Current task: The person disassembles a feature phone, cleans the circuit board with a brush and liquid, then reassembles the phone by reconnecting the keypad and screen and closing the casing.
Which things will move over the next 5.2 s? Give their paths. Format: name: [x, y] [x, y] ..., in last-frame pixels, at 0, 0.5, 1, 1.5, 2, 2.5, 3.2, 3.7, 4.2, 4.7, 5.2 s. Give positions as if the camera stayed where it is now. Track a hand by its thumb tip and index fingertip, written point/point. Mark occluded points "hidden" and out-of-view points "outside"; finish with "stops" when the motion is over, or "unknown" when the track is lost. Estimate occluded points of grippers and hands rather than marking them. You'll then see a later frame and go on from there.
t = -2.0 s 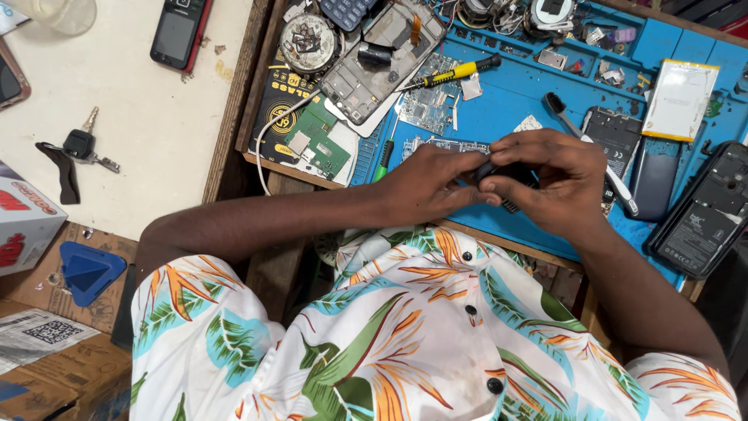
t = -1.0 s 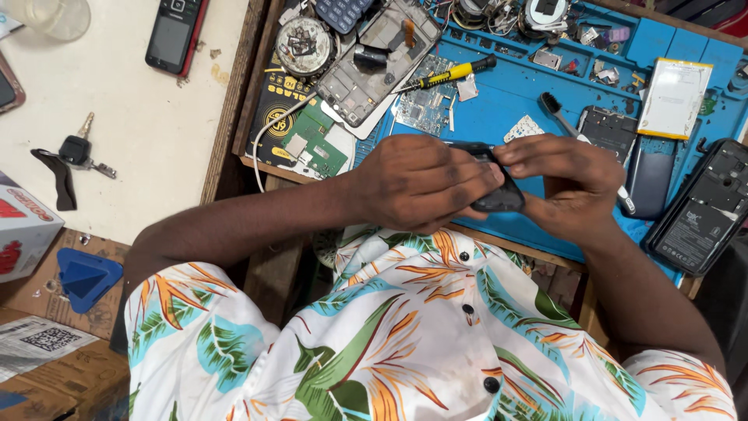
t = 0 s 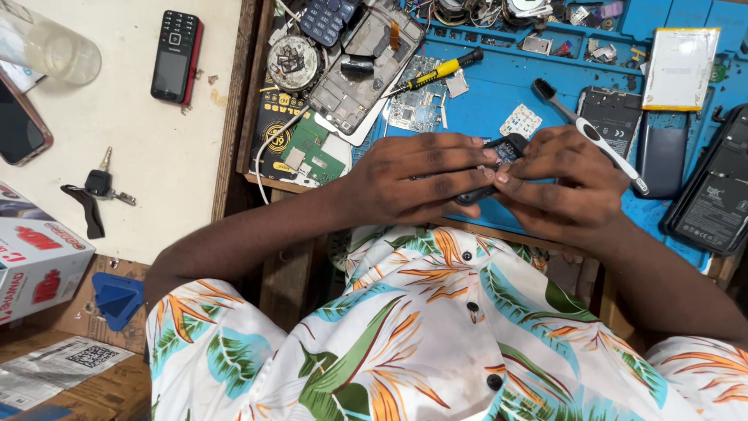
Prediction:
black feature phone: [491, 168] [490, 170] [488, 175] [495, 171] [498, 175] [493, 168] [489, 171] [476, 166] [488, 168] [489, 161] [482, 155]
left hand: [476, 216]/[494, 177] [477, 206]/[489, 169] [476, 196]/[483, 163] [470, 197]/[480, 158] [476, 199]/[488, 171] [463, 192]/[475, 159] [479, 192]/[488, 161] [477, 186]/[487, 153] [472, 175]/[485, 153] [461, 174]/[466, 147] [465, 168]/[477, 142]
right hand: [495, 193]/[501, 183] [491, 192]/[501, 172] [491, 182]/[501, 172] [495, 191]/[518, 166] [490, 198]/[509, 164] [503, 194]/[523, 163] [514, 175]/[526, 146] [499, 182]/[507, 153] [487, 188]/[502, 159] [501, 175]/[523, 154] [501, 174]/[512, 142]

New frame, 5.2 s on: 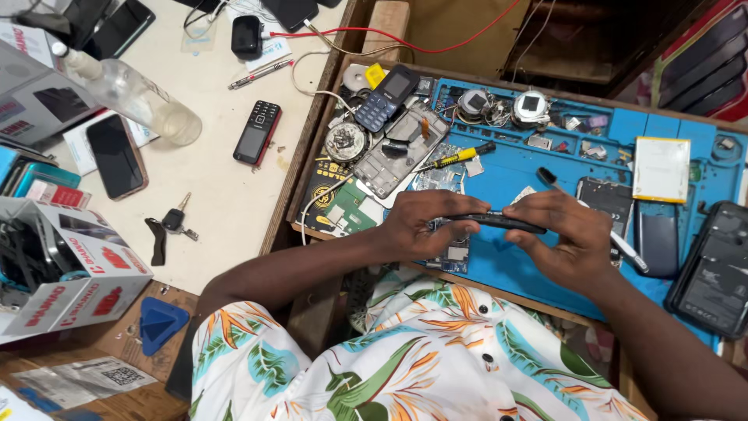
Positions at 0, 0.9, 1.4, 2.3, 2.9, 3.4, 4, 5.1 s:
black feature phone: [489, 221] [508, 215] [517, 213] [499, 186] [512, 187] [506, 207] [506, 217] [479, 245]
left hand: [475, 230]/[484, 210] [475, 220]/[489, 212] [476, 240]/[487, 219] [465, 219]/[477, 191] [462, 202]/[474, 176] [461, 203]/[471, 174] [465, 226]/[483, 189] [469, 230]/[474, 214]
right hand: [506, 238]/[513, 212] [517, 212]/[514, 197] [523, 204]/[520, 184] [527, 193]/[543, 158] [526, 198]/[529, 169] [521, 223]/[509, 183] [525, 229]/[510, 199] [498, 233]/[495, 214]

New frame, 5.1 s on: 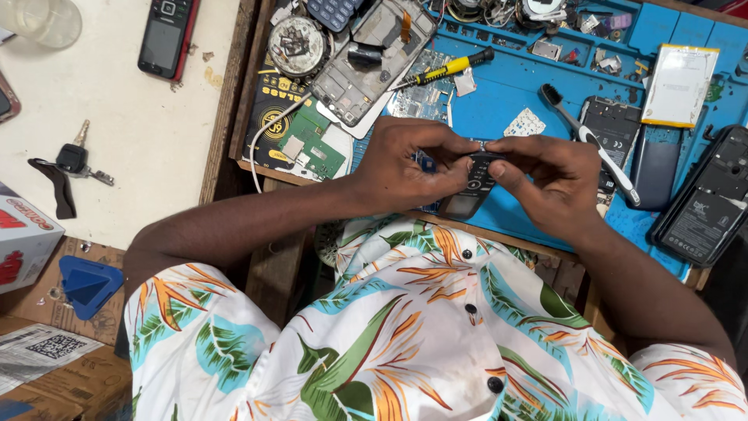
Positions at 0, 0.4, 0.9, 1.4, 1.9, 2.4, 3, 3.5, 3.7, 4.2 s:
black feature phone: [473, 185] [471, 188] [484, 153] [473, 145] [462, 147] [463, 130] [460, 126] [463, 129] [463, 127] [462, 122]
black and white toothbrush: [590, 141] [590, 141] [590, 141] [582, 138] [588, 104] [541, 144] [524, 149] [541, 150] [532, 148] [521, 147]
left hand: [466, 168]/[473, 148] [468, 171]/[483, 148] [469, 182]/[484, 137] [444, 165]/[472, 143] [453, 176]/[463, 132] [453, 162]/[460, 101] [453, 160]/[464, 96] [453, 158]/[465, 96] [455, 158]/[468, 94] [455, 155]/[467, 90]
right hand: [495, 170]/[493, 147] [498, 163]/[490, 147] [533, 139]/[526, 122] [552, 165]/[585, 137] [575, 121]/[592, 108] [554, 169]/[523, 137] [529, 172]/[500, 134] [540, 163]/[512, 129] [543, 174]/[514, 136] [527, 181]/[509, 136]

